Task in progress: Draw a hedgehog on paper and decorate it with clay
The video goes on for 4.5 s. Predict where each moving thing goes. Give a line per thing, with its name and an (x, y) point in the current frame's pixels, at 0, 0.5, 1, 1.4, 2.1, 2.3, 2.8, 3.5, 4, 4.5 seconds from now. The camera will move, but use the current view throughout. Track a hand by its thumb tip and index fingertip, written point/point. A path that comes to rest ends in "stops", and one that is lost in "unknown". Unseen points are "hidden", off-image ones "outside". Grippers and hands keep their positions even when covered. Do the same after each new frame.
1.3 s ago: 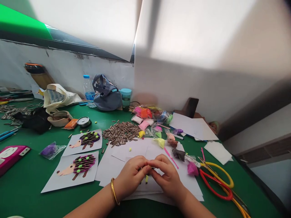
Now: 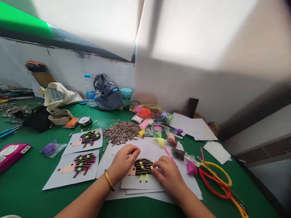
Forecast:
hedgehog card with yellow-green legs: (141, 173) (141, 173) (141, 173) (141, 173) (141, 173) (141, 173) (136, 175) (77, 157) stops
small yellow-green clay ball: (152, 167) (151, 167) (151, 167) (151, 167) (151, 167) (151, 167) (146, 169) (91, 147) stops
small white drawing sheet: (142, 148) (142, 148) (142, 148) (142, 148) (142, 148) (142, 148) (142, 148) (142, 148) (132, 164) (141, 156)
left hand: (139, 150)/(140, 153) (136, 159)/(144, 158) (136, 159)/(143, 158) (136, 158)/(143, 157) (126, 161)/(128, 159) (127, 159)/(127, 160) (126, 162)/(124, 163) (65, 151)/(63, 150) (121, 160)/(124, 162) (134, 156)/(134, 158)
right hand: (154, 169)/(153, 168) (154, 168)/(152, 167) (155, 168)/(151, 166) (155, 166)/(152, 165) (159, 162)/(155, 159) (160, 161)/(155, 158) (160, 162)/(156, 159) stops

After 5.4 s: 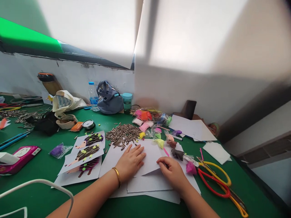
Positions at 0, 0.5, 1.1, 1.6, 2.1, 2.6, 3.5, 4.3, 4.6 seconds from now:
small white drawing sheet: (148, 159) (154, 165) stops
white marker with blue end: (174, 137) (177, 137) (178, 140) (162, 154) (166, 159) (166, 161) (167, 161) (169, 161) (170, 163)
clear marker cap: hidden hidden hidden (151, 158) (154, 163) (153, 164) (151, 166) (157, 165) (153, 167)
left hand: (142, 161)/(146, 155) (148, 172)/(154, 165) (147, 169)/(152, 164) (152, 160)/(151, 161) (156, 166)/(152, 168) (158, 167)/(155, 176) (157, 168)/(155, 172) (158, 165)/(158, 174) (157, 168)/(156, 171)
right hand: (160, 163)/(157, 164) (183, 142)/(181, 140) (182, 139)/(183, 140) (163, 152)/(162, 152) (159, 154)/(159, 162) (159, 157)/(159, 165) (157, 160)/(157, 165) (161, 157)/(161, 165) (158, 160)/(159, 166)

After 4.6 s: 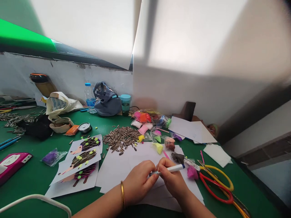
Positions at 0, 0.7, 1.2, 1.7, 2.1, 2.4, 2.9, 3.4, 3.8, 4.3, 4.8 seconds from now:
small white drawing sheet: (158, 183) (158, 183) (148, 175) (145, 171) (146, 173) (145, 168) stops
white marker with blue end: (171, 170) (198, 156) (164, 164) (161, 172) (163, 171) (158, 179) (151, 181) stops
clear marker cap: (154, 174) (143, 166) (136, 162) (135, 159) (139, 164) stops
left hand: (158, 175)/(157, 178) (141, 153)/(145, 166) (140, 183)/(136, 166) (134, 163)/(134, 164) (138, 172)/(139, 166) (137, 171)/(139, 165) (136, 168)/(139, 164) stops
right hand: (159, 166)/(160, 173) (188, 147)/(190, 157) (158, 163)/(156, 160) (156, 171)/(153, 166) (158, 171)/(156, 166) (154, 180)/(151, 176) (149, 182)/(144, 178) stops

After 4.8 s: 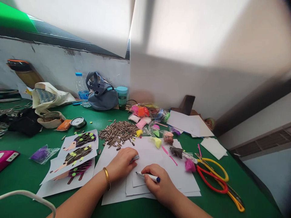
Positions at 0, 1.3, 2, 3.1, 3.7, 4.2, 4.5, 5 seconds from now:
white marker with blue end: (149, 176) (149, 177) (149, 177) (157, 172) (152, 170) (154, 169) (155, 169) (156, 172)
right hand: (147, 177)/(142, 174) (147, 177)/(141, 175) (147, 178)/(141, 176) (154, 169)/(151, 170) (150, 170)/(145, 167) (152, 167)/(148, 166) (152, 167)/(149, 166) (154, 170)/(150, 171)

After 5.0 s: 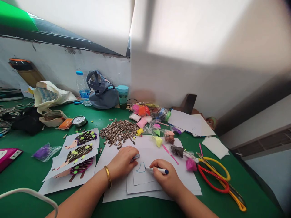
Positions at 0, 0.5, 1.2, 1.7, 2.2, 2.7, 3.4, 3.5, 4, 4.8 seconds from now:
white marker with blue end: (157, 170) (157, 169) (154, 166) (163, 162) (170, 168) (159, 175) (171, 168) (172, 165) stops
right hand: (155, 168)/(151, 169) (155, 167)/(150, 167) (152, 166)/(148, 162) (161, 160)/(158, 158) (167, 165)/(163, 166) (156, 174)/(152, 173) (168, 164)/(165, 168) (170, 162)/(167, 165) stops

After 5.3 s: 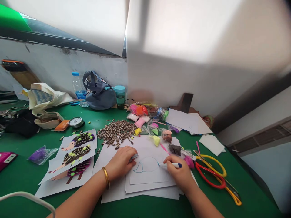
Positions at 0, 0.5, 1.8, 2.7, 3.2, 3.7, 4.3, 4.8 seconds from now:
white marker with blue end: (170, 165) (170, 165) (164, 173) (160, 179) (160, 180) (161, 180) (162, 177) (167, 175)
right hand: (168, 162)/(165, 165) (168, 162)/(166, 165) (160, 174)/(156, 165) (156, 178)/(151, 176) (156, 179)/(151, 178) (157, 179)/(152, 179) (158, 176)/(153, 174) (162, 173)/(159, 173)

